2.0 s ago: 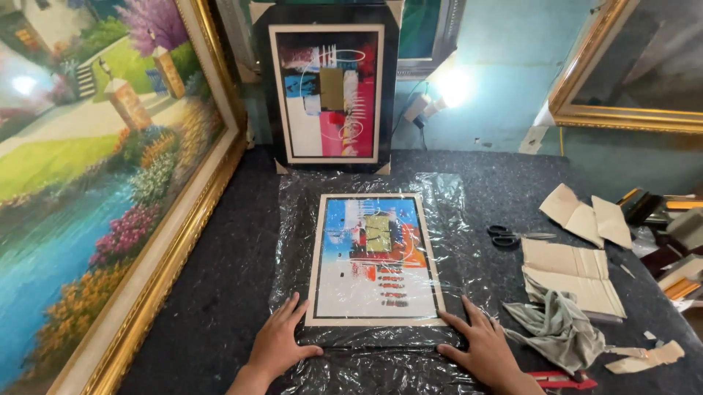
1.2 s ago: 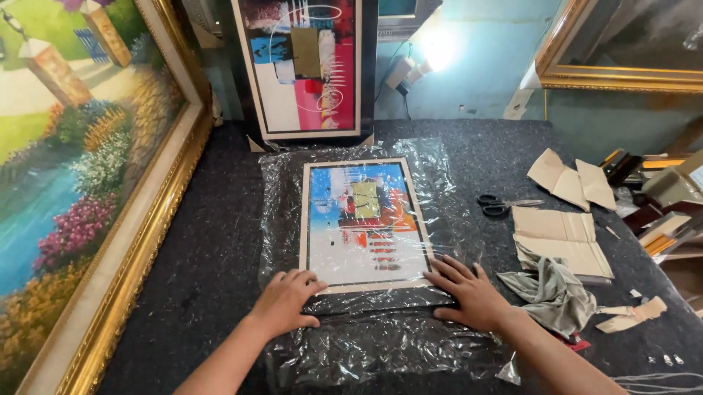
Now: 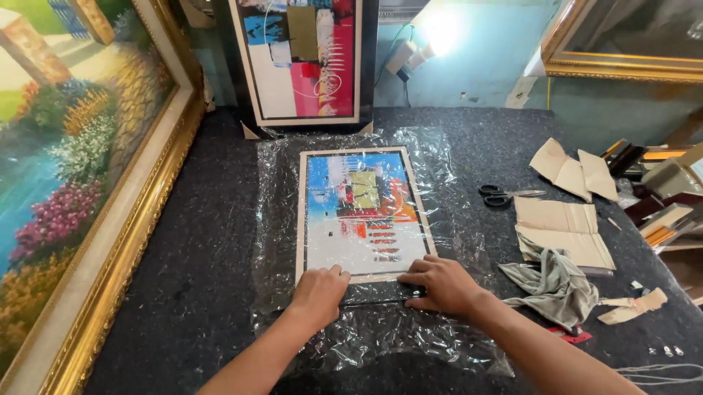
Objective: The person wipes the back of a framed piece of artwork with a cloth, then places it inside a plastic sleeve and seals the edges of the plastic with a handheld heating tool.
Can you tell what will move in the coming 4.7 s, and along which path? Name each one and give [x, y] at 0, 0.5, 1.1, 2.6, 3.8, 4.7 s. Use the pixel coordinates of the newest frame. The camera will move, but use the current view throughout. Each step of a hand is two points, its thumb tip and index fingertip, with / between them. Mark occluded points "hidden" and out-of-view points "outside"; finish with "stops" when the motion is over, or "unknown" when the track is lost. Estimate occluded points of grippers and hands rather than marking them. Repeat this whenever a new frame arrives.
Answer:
framed blue and orange abstract painting: [361, 217] [376, 209] [376, 124] [382, 137] [378, 130] [377, 130]
clear plastic sheet: [366, 244] [379, 218] [384, 117] [389, 22] [379, 8] outside
left hand: [328, 301]/[337, 292] [344, 290]/[351, 276] [382, 85]/[352, 84] [333, 12]/[301, 21] [298, 58]/[275, 1] outside
right hand: [404, 306]/[397, 278] [433, 286]/[426, 262] [483, 55]/[468, 47] [486, 15]/outside outside outside

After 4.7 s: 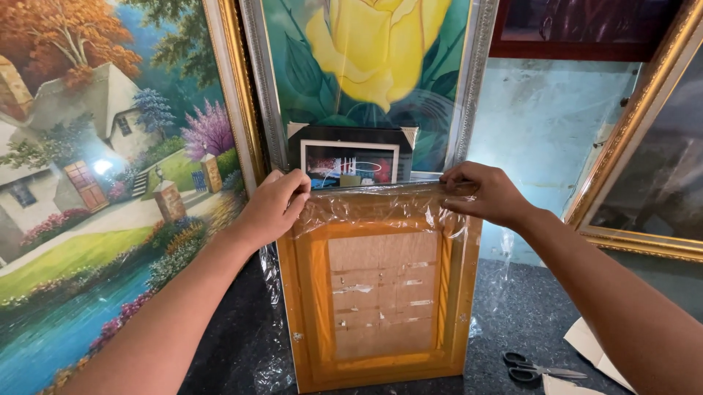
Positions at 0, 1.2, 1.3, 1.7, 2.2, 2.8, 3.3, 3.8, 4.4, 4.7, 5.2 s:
left hand: [304, 196]/[306, 197] [313, 200]/[308, 199] [311, 199]/[308, 197] [309, 198]/[313, 201] [333, 210]/[311, 206] [326, 203]/[326, 190] [322, 205]/[318, 205] [326, 207]/[325, 194] [324, 206]/[323, 206] [331, 204]/[322, 200] [326, 199]/[329, 199]
right hand: [447, 205]/[450, 190] [445, 208]/[446, 187] [444, 215]/[445, 189] [464, 189]/[455, 188] [435, 204]/[444, 198] [449, 195]/[437, 182] [436, 200]/[439, 198] [439, 197]/[431, 186] [435, 201]/[435, 197] [435, 198]/[439, 192] [445, 188]/[434, 188]

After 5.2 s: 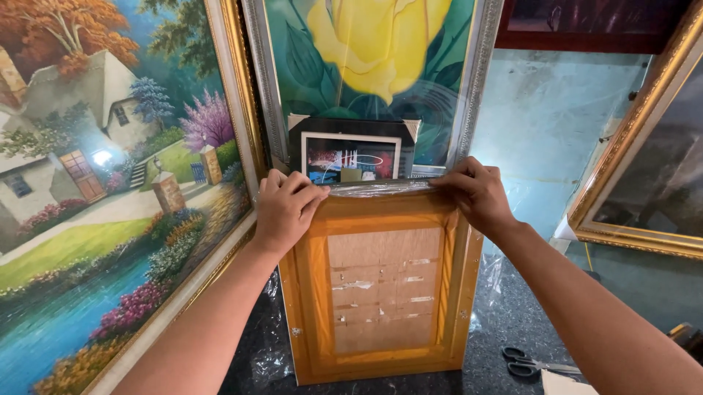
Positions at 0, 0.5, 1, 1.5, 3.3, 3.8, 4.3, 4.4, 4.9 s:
framed blue and orange abstract painting: [380, 285] [379, 283] [376, 286] [376, 296] hidden hidden [372, 270] [375, 274] [387, 291]
clear plastic sheet: [380, 189] [378, 187] [375, 192] [387, 202] hidden hidden [417, 183] [417, 186] [430, 199]
metal hand tool with orange tip: hidden hidden hidden hidden hidden outside outside outside [457, 232]
left hand: [324, 192]/[328, 193] [327, 202]/[323, 195] [334, 197]/[319, 187] [368, 197]/[373, 183] unknown
right hand: [447, 183]/[435, 183] [430, 187]/[434, 186] [421, 190]/[422, 177] [430, 201]/[431, 195] outside outside outside outside [458, 234]/[459, 225]

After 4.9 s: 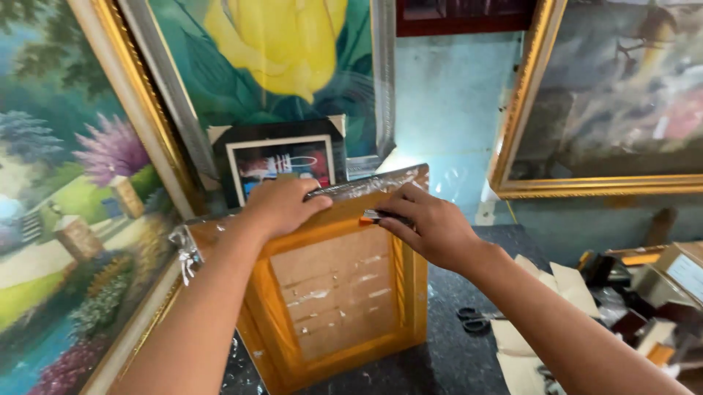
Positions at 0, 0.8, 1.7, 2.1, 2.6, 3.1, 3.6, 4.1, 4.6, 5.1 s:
clear plastic sheet: [351, 191] [322, 200] [322, 199] [323, 198] [322, 198] [314, 201] [320, 197] [325, 194] [309, 198] [299, 200]
metal hand tool with orange tip: [380, 217] [342, 206] hidden hidden hidden hidden [371, 215] [379, 262] [335, 199] [314, 210]
left hand: [330, 201]/[319, 204] [319, 205]/[310, 212] [329, 207]/[307, 212] [331, 206]/[309, 202] [328, 204]/[306, 203] [332, 218]/[306, 202] [306, 211]/[301, 197] [306, 200]/[286, 214] [301, 205]/[294, 207] [294, 209]/[292, 207]
right hand: [379, 219]/[380, 211] [344, 210]/[350, 188] [336, 205]/[360, 186] [339, 200]/[356, 187] [334, 201]/[355, 187] [340, 210]/[339, 185] [367, 196]/[361, 184] [365, 200]/[369, 222] [341, 196]/[337, 196] [320, 211]/[316, 198]

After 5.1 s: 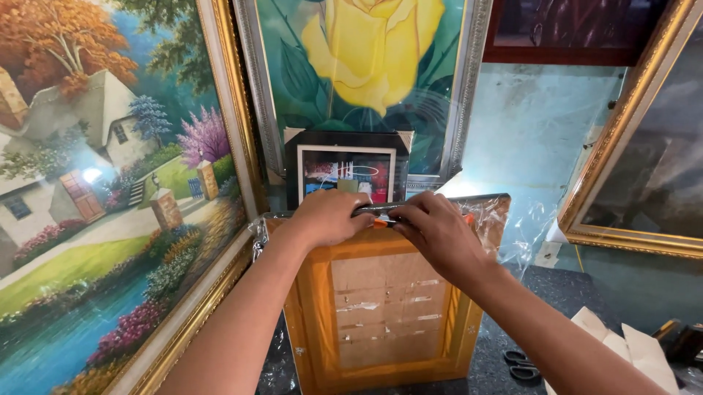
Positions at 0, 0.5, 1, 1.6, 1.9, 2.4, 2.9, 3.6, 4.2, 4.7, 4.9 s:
framed blue and orange abstract painting: [384, 301] [387, 301] [385, 297] [385, 296] [384, 294] [384, 296] [380, 290] [405, 292] [421, 183] [432, 245] [438, 295]
clear plastic sheet: [379, 210] [387, 208] [387, 206] [386, 204] [385, 203] [400, 206] [405, 201] [434, 226] [482, 94] [409, 175] [443, 276]
metal hand tool with orange tip: [390, 222] hidden hidden hidden hidden [461, 245] outside hidden hidden outside outside
left hand: [375, 218]/[370, 216] [380, 219]/[367, 211] [385, 212]/[366, 210] [382, 211]/[366, 203] [384, 214]/[365, 196] [385, 210]/[374, 215] [383, 208]/[369, 206] [412, 259]/[379, 215] [295, 182]/[272, 189] [373, 248]/[363, 259] [428, 312]/[437, 296]
right hand: [398, 224]/[395, 211] [393, 220]/[406, 200] [390, 212]/[399, 197] [390, 211]/[401, 198] [394, 212]/[396, 190] [445, 247]/[450, 233] outside [453, 394]/outside [557, 245]/[569, 221] [502, 231]/[523, 219] [451, 292]/[470, 287]

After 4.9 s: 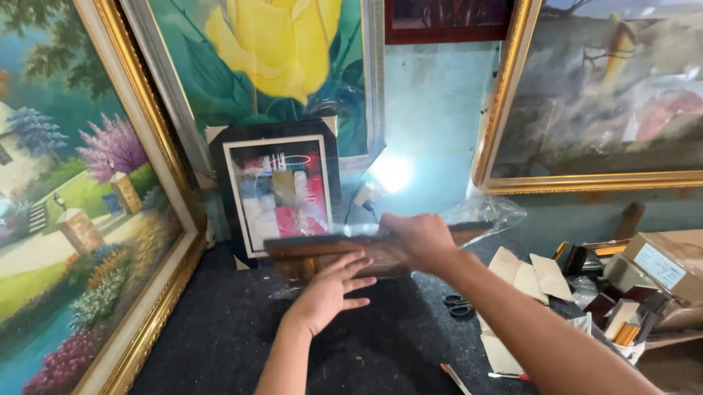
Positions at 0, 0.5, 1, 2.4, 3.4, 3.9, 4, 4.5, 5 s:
framed blue and orange abstract painting: [368, 251] [348, 333] [349, 341] [347, 350] [347, 350] [347, 350] [346, 346] [342, 339] [351, 337]
clear plastic sheet: [368, 233] [332, 351] [341, 354] [345, 322] [340, 372] [342, 373] [343, 370] stops
left hand: [356, 264]/[365, 251] outside outside [254, 360]/[277, 337] outside outside outside outside outside
right hand: [376, 245]/[391, 238] outside outside/[422, 392] [439, 325]/[419, 308] outside outside/[391, 392] outside/[394, 393] outside/[394, 390] outside/[413, 392]

